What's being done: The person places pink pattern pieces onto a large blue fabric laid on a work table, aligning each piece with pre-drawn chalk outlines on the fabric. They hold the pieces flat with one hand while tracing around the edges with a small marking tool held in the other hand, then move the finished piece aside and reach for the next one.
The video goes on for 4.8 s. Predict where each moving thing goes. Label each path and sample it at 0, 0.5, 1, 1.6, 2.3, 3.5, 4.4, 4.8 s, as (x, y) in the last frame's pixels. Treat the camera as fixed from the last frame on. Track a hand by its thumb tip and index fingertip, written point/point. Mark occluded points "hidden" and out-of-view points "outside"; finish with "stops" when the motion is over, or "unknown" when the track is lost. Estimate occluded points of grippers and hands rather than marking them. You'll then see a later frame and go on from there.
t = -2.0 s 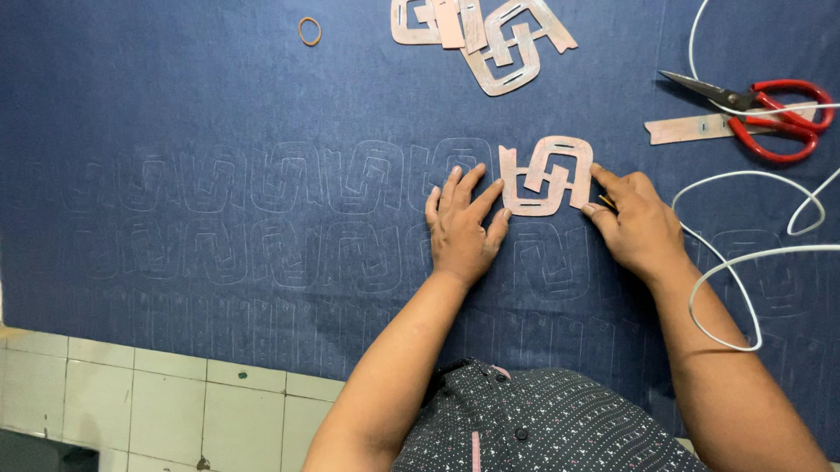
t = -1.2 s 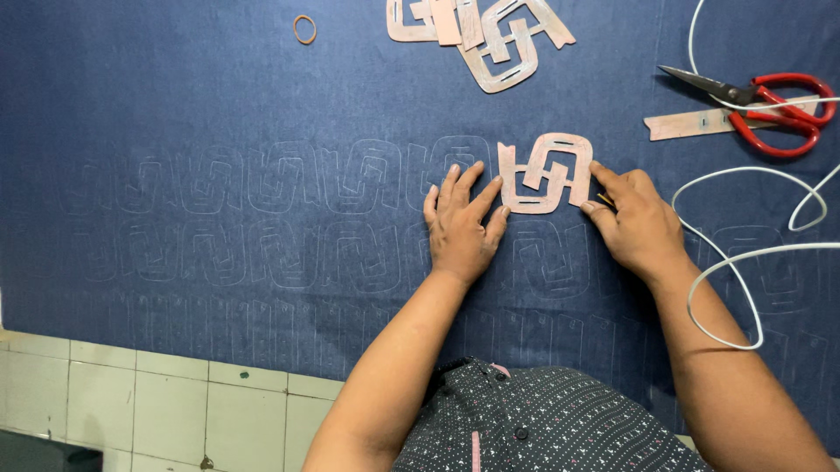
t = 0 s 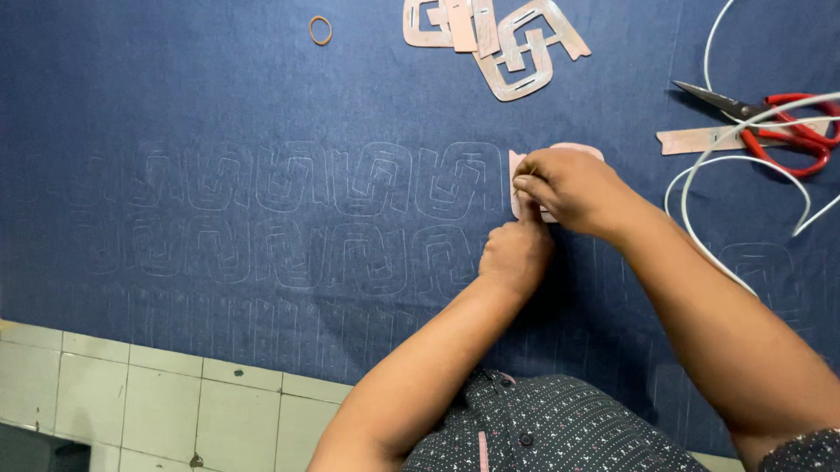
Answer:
small thin marking tool: hidden (514, 142) (532, 141) (532, 185) (593, 164) (582, 201) (550, 172) (548, 163)
left hand: (536, 229)/(518, 195) (527, 220)/(523, 215) (512, 219)/(521, 201) (519, 213)/(514, 201) (511, 211)/(528, 184) (519, 210)/(518, 187) stops
right hand: (517, 181)/(525, 185) (507, 148)/(511, 149) (529, 141)/(535, 139) (538, 195)/(538, 190) (575, 170)/(579, 166) (587, 211)/(586, 207) (543, 179)/(548, 176) (542, 166)/(548, 163)

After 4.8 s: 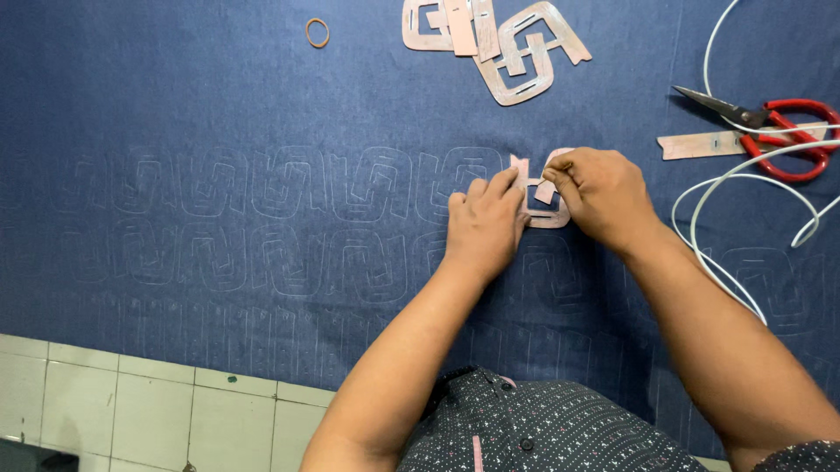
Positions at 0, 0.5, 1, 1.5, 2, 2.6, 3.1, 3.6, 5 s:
small thin marking tool: (554, 169) (575, 137) (611, 197) (615, 225) (606, 200) (598, 155) (584, 183) (565, 207) (584, 156)
left hand: (523, 220)/(518, 196) (539, 216)/(551, 192) (548, 226)/(571, 199) (546, 224)/(570, 199) (543, 224)/(569, 201) (529, 212)/(543, 192) (524, 211)/(539, 196) (525, 212)/(541, 176) (524, 213)/(548, 191)
right hand: (549, 172)/(554, 169) (565, 141)/(567, 139) (614, 199)/(617, 194) (610, 227)/(615, 219) (601, 201)/(604, 199) (590, 156)/(595, 154) (582, 184)/(582, 180) (570, 213)/(569, 207) (593, 155)/(593, 154)

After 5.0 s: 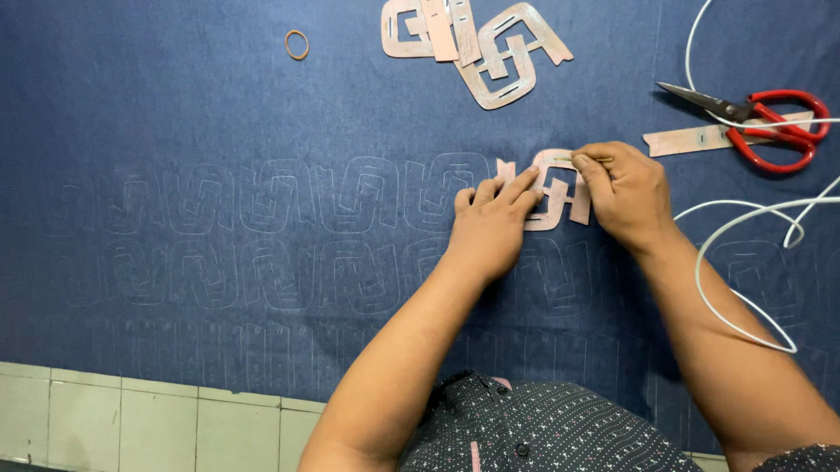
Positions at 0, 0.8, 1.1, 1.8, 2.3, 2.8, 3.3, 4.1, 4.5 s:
pink interlocking pattern template: (546, 190) (546, 190) (546, 190) (607, 213) (708, 164) (735, 152) (679, 196) stops
small thin marking tool: (572, 159) hidden hidden hidden hidden hidden (751, 223) (755, 233) (752, 233)
red-handled scissors: (744, 114) (751, 101) (786, 30) (807, 19) stops
pink notched pattern strip: (718, 135) (719, 115) (749, 43) (762, 45) stops
left hand: (515, 217)/(538, 194) (529, 237)/(527, 191) (532, 238)/(531, 189) (542, 241)/(526, 186) (547, 236)/(549, 191) (635, 241)/(622, 200) (645, 242)/(622, 192) (631, 233)/(624, 202) (629, 235)/(621, 204)
right hand: (581, 158)/(581, 156) (705, 152)/(724, 130) (730, 80)/(748, 50) (638, 213)/(652, 201) (749, 211)/(750, 182) (695, 214)/(712, 175) (725, 223)/(731, 197) (722, 233)/(725, 200) (720, 234)/(723, 199)

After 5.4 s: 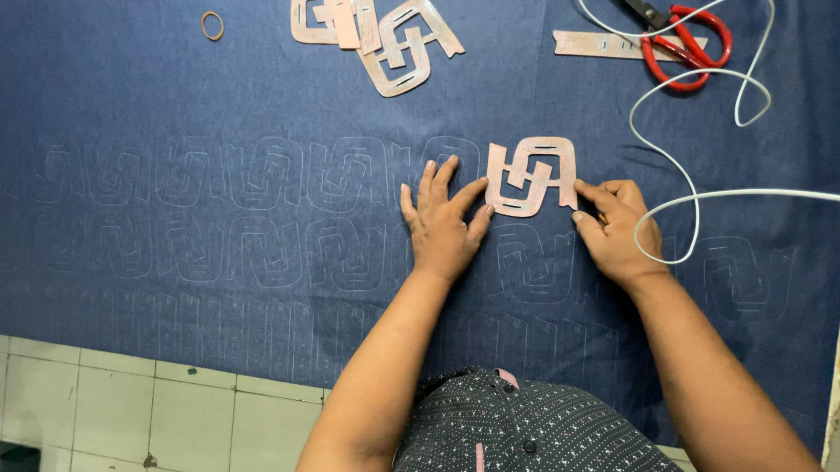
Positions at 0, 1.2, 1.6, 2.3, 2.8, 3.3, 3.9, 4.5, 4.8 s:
small thin marking tool: (600, 218) (485, 138) (489, 133) (511, 165) (534, 173) (543, 155) (569, 158) (543, 199) (508, 210)
left hand: (491, 210)/(485, 182) (505, 225)/(498, 221) (492, 213)/(492, 211) (490, 202)/(489, 196) (485, 205)/(491, 190) (488, 211)/(509, 181) (485, 206)/(508, 180) (489, 203)/(493, 187) (492, 222)/(492, 190)
right hand: (578, 218)/(579, 188) (482, 145)/(488, 145) (485, 137)/(490, 136) (507, 169)/(509, 167) (531, 177)/(531, 172) (537, 160)/(539, 159) (556, 161)/(556, 159) (542, 206)/(544, 202) (510, 217)/(512, 210)

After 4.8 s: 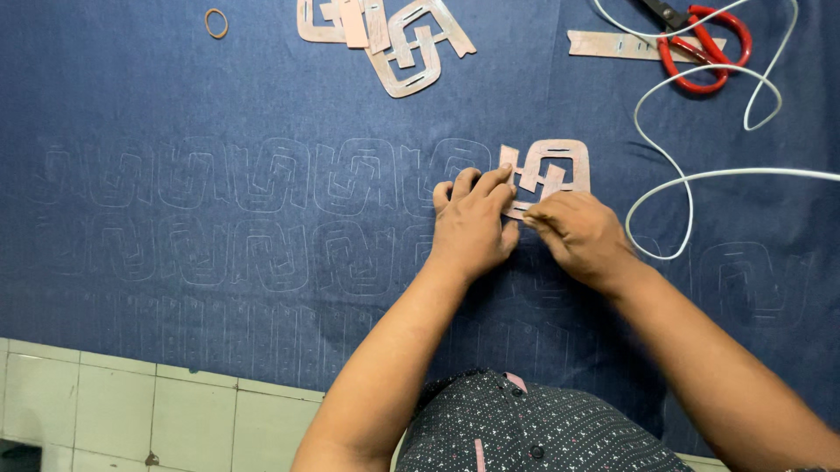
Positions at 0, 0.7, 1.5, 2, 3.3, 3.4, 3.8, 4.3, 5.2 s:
small thin marking tool: (529, 216) (546, 165) (545, 138) (590, 139) (609, 214) (611, 213) (602, 210) (596, 200) (598, 151)
left hand: (511, 227)/(512, 195) (512, 212)/(509, 193) (523, 211)/(534, 183) (528, 212)/(541, 182) (528, 208)/(542, 181) (529, 209)/(543, 182) (525, 211)/(542, 182) (521, 213)/(541, 181) (518, 208)/(540, 180)
right hand: (531, 223)/(533, 216) (536, 171)/(536, 167) (535, 142)/(537, 140) (586, 143)/(589, 139) (605, 218)/(603, 213) (607, 214)/(604, 211) (597, 214)/(593, 208) (590, 203)/(588, 197) (584, 153)/(588, 152)

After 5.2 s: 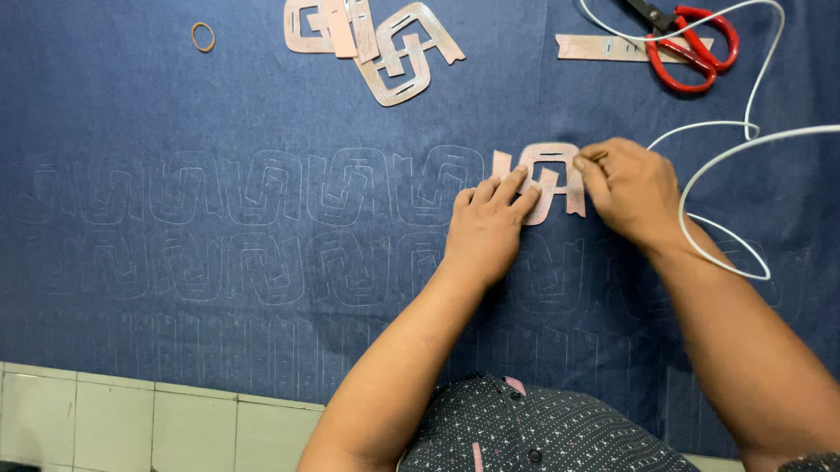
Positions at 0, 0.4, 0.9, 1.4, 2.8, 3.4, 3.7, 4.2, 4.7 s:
pink interlocking pattern template: (541, 184) (541, 184) (541, 184) (541, 184) (541, 184) (541, 184) (551, 200) (732, 198) (660, 187)
small thin marking tool: (592, 156) (544, 158) (542, 182) (545, 202) (582, 152) (568, 136) (657, 167) (795, 215) (713, 218)
left hand: (514, 215)/(535, 186) (509, 210)/(522, 184) (506, 202)/(519, 167) (503, 214)/(518, 169) (509, 222)/(527, 182) (512, 229)/(526, 180) (516, 224)/(519, 177) (530, 225)/(533, 182) (533, 223)/(537, 181)
right hand: (578, 159)/(582, 157) (541, 161)/(542, 152) (549, 190)/(545, 181) (546, 208)/(543, 199) (575, 148)/(573, 145) (575, 151)/(564, 143) (557, 199)/(578, 160) (759, 212)/(754, 223) (697, 222)/(691, 212)

